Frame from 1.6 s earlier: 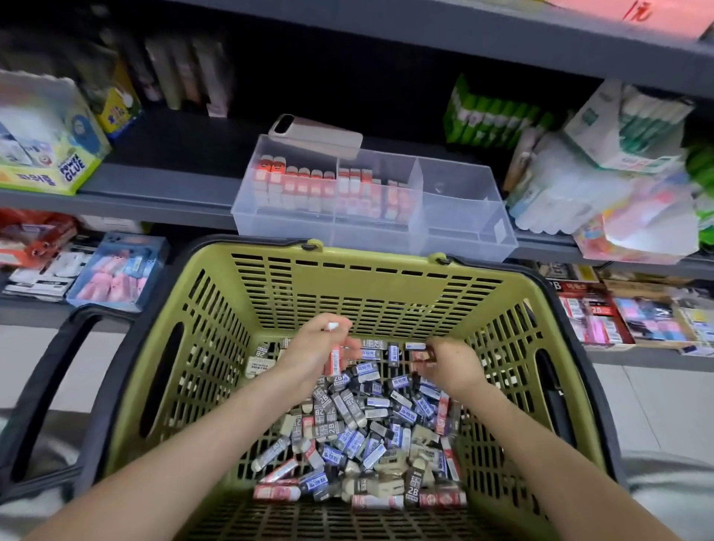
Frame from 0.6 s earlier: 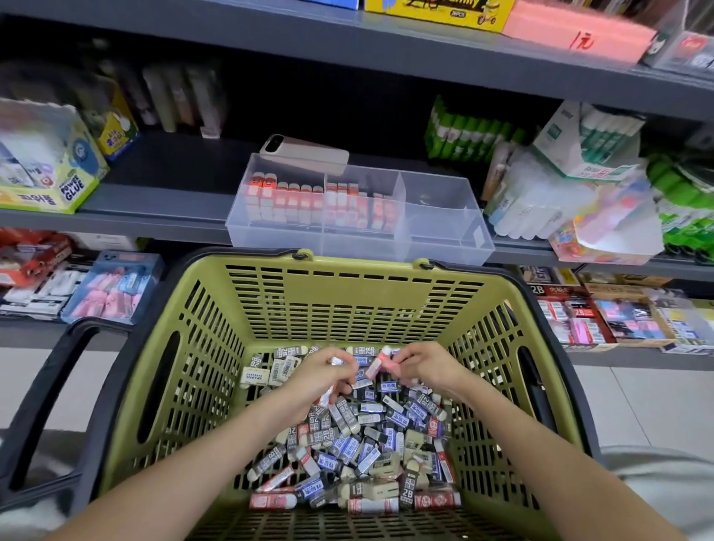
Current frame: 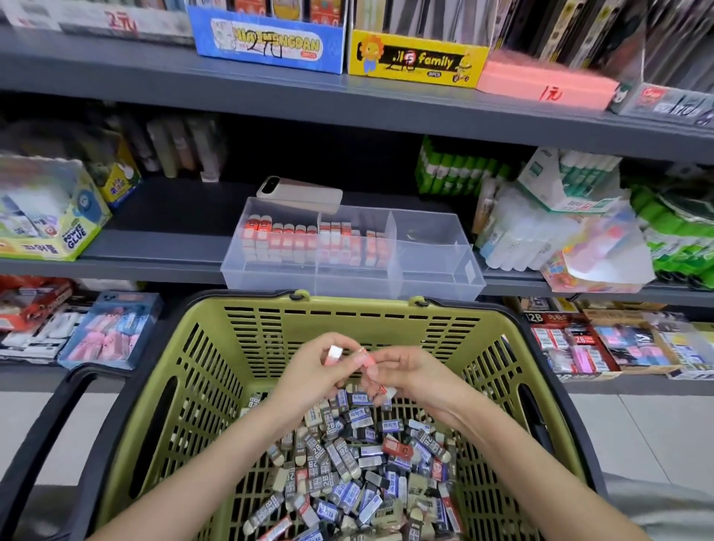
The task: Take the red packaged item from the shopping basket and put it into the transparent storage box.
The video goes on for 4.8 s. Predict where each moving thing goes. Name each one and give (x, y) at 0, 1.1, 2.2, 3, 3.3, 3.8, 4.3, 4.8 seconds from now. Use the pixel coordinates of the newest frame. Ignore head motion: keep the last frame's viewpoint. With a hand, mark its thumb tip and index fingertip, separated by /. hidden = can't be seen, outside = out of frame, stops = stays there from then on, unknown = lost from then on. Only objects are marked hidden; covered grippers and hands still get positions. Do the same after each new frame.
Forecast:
slim red and white eraser: (332, 358) (308, 202) (323, 203) (324, 207) (323, 207) (334, 215) (316, 206) (329, 214)
slim red and white eraser: (369, 365) (380, 214) (370, 213) (368, 231) (365, 228) (364, 233) (363, 244) hidden
left hand: (363, 354)/(363, 347) (332, 206)/(330, 193) (330, 199)/(333, 208) (329, 202)/(330, 209) (330, 204)/(330, 212) (345, 211)/(338, 229) (328, 179)/(334, 178) (333, 190)/(329, 186)
right hand: (365, 374)/(354, 368) (378, 210)/(381, 194) (366, 216)/(371, 194) (369, 229)/(357, 212) (368, 219)/(354, 199) (367, 226)/(355, 212) (354, 218)/(359, 217) (351, 217)/(367, 226)

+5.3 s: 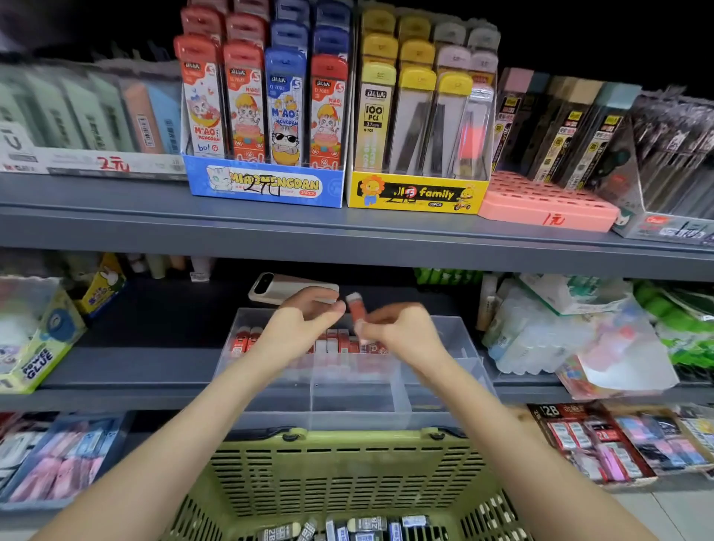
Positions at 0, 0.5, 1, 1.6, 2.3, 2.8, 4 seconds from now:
red-sleeved white eraser: hidden hidden outside outside outside (316, 529) outside
left hand: (342, 306)/(341, 300) (304, 364)/(302, 345) (273, 386)/(278, 379) outside outside (323, 472)/(345, 481) outside
right hand: (351, 326)/(356, 333) (362, 339)/(379, 334) (357, 381)/(359, 384) outside outside outside outside

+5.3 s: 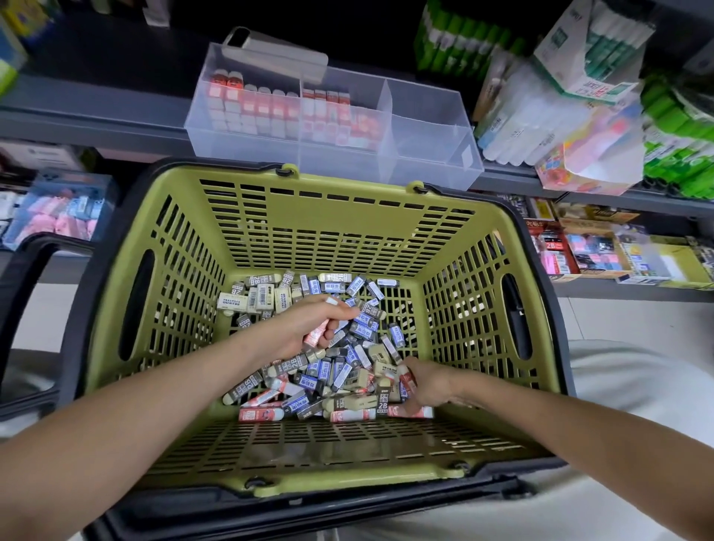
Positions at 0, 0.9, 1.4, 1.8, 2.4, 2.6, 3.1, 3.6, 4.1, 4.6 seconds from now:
red-sleeved white eraser: (316, 332) (321, 296) (306, 282) (256, 177) (212, 111) (196, 87) (152, 21) (237, 87) (241, 82) (246, 93)
slim red and white eraser: (407, 380) (360, 310) (323, 255) (272, 140) (168, 29) (166, 30) (243, 21) (365, 107) hidden hidden
thick red eraser with white tip: (411, 412) (345, 281) (315, 272) (267, 170) (183, 51) (181, 56) hidden hidden hidden (269, 99)
short red eraser: hidden (417, 346) (412, 354) (344, 121) (248, 78) (239, 75) hidden hidden hidden hidden
beige eraser: hidden hidden hidden hidden hidden hidden hidden (255, 71) (264, 64) (283, 67)
left hand: (361, 314)/(353, 313) (371, 245)/(364, 269) (344, 235)/(337, 253) (273, 100)/(276, 131) outside/(157, 19) outside/(154, 23) outside/(199, 10) (251, 9)/(256, 36) (260, 30)/(262, 32) (271, 45)/(275, 45)
right hand: (397, 413)/(396, 367) (347, 260)/(343, 273) (396, 342)/(395, 336) (348, 125)/(350, 116) (257, 76)/(272, 78) (253, 79)/(259, 79) (250, 38)/(248, 43) (360, 91)/(365, 84) (348, 56)/(354, 79) (293, 72)/(286, 59)

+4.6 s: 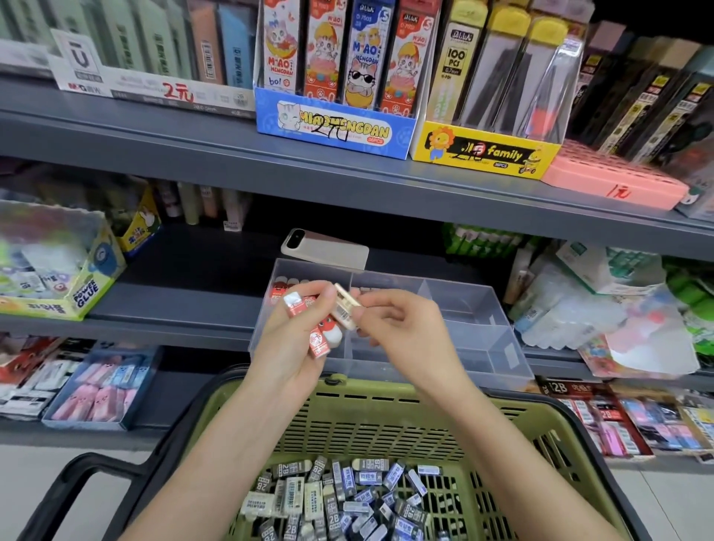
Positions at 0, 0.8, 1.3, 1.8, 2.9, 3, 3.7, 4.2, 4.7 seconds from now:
red-sleeved white eraser: (309, 327) (352, 330) (364, 344) (313, 319) (272, 302) (283, 301) (417, 283) (407, 298) hidden
thick red eraser with white tip: (329, 330) (369, 315) (392, 334) (372, 335) (316, 299) stops
beige eraser: (345, 307) hidden hidden hidden (439, 324) stops
left hand: (336, 291)/(337, 285) (362, 282)/(383, 301) (389, 296)/(414, 307) (337, 274)/(351, 291) (263, 268)/(270, 266) (272, 270)/(278, 269) (367, 289)/(363, 271) (372, 320)/(362, 299) (367, 320)/(362, 294)
right hand: (352, 309)/(349, 305) (442, 305)/(431, 294) (374, 340)/(377, 307) (360, 325)/(358, 310) (321, 285)/(320, 273) (332, 281)/(323, 272) (413, 284)/(417, 295) (409, 286)/(417, 306) (401, 291)/(419, 304)

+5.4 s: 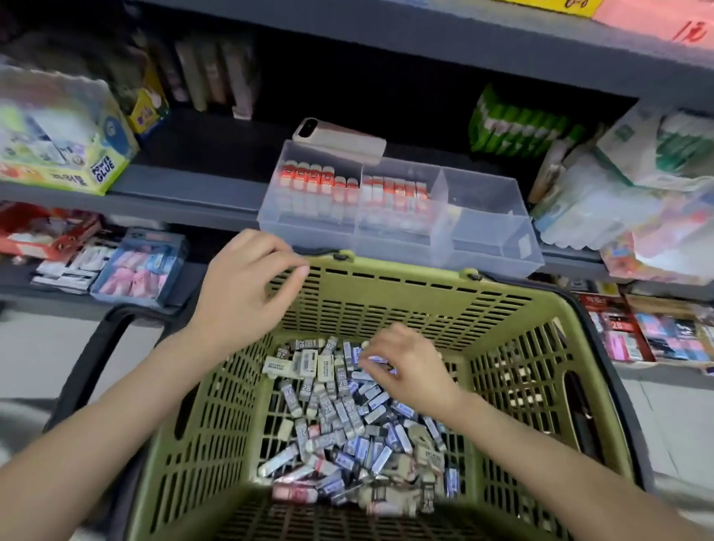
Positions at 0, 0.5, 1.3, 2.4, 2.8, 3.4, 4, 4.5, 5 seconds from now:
pair of long red erasers: (295, 486) (295, 486) (302, 486) (297, 339) (304, 346) (317, 381) (307, 378) (298, 346) (296, 344)
thick red eraser: hidden hidden hidden hidden (351, 462) (363, 423) (318, 411) (320, 356) (319, 356)
left hand: (304, 263)/(304, 263) (296, 280)/(299, 278) (305, 291)/(309, 287) (330, 322)/(323, 322) (343, 339)/(331, 339) (367, 381)/(342, 381) (355, 357)/(342, 369) (336, 340)/(329, 340) (335, 337)/(325, 333)
right hand: (358, 359)/(365, 355) (301, 501)/(288, 463) (299, 498)/(293, 467) (307, 472)/(323, 452) (348, 483)/(338, 458) (364, 428)/(362, 430) (318, 402)/(305, 423) (316, 484)/(318, 463) (309, 483)/(312, 472)

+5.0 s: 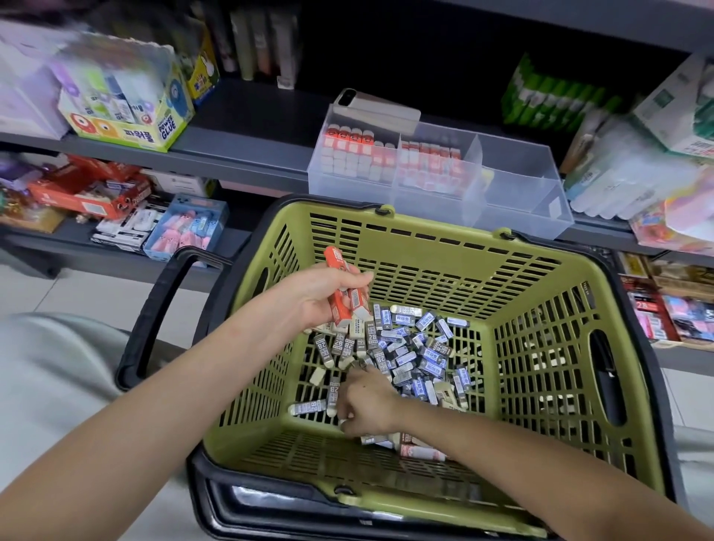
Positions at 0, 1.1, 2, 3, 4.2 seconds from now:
pair of long red erasers: (338, 286) (365, 140) (375, 130) (375, 133) (299, 126)
thick red eraser: (358, 298) (399, 154) (405, 146) (402, 148) (381, 143)
red, white and blue eraser: hidden (482, 136) (467, 155) hidden hidden
left hand: (373, 281)/(364, 278) (405, 120)/(390, 116) (411, 112)/(399, 108) (411, 114)/(398, 114) (326, 96)/(329, 105)
right hand: (340, 421)/(342, 413) (499, 111)/(498, 109) (455, 154)/(462, 143) (476, 158)/(478, 161) (376, 129)/(389, 140)

